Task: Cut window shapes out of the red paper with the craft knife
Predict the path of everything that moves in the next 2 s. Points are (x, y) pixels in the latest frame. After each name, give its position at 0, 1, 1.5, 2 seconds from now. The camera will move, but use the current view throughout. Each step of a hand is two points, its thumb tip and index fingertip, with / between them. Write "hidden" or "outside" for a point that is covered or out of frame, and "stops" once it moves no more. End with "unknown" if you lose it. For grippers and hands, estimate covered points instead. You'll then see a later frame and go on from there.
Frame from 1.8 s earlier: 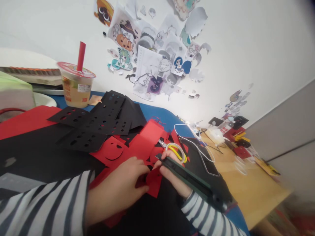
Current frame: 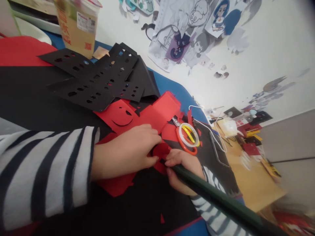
dark green craft knife: (222, 202) (231, 201) (234, 200) (237, 200)
right hand: (170, 168)/(167, 169) (171, 169)/(168, 170) (172, 170)/(171, 172) (173, 170)/(172, 174)

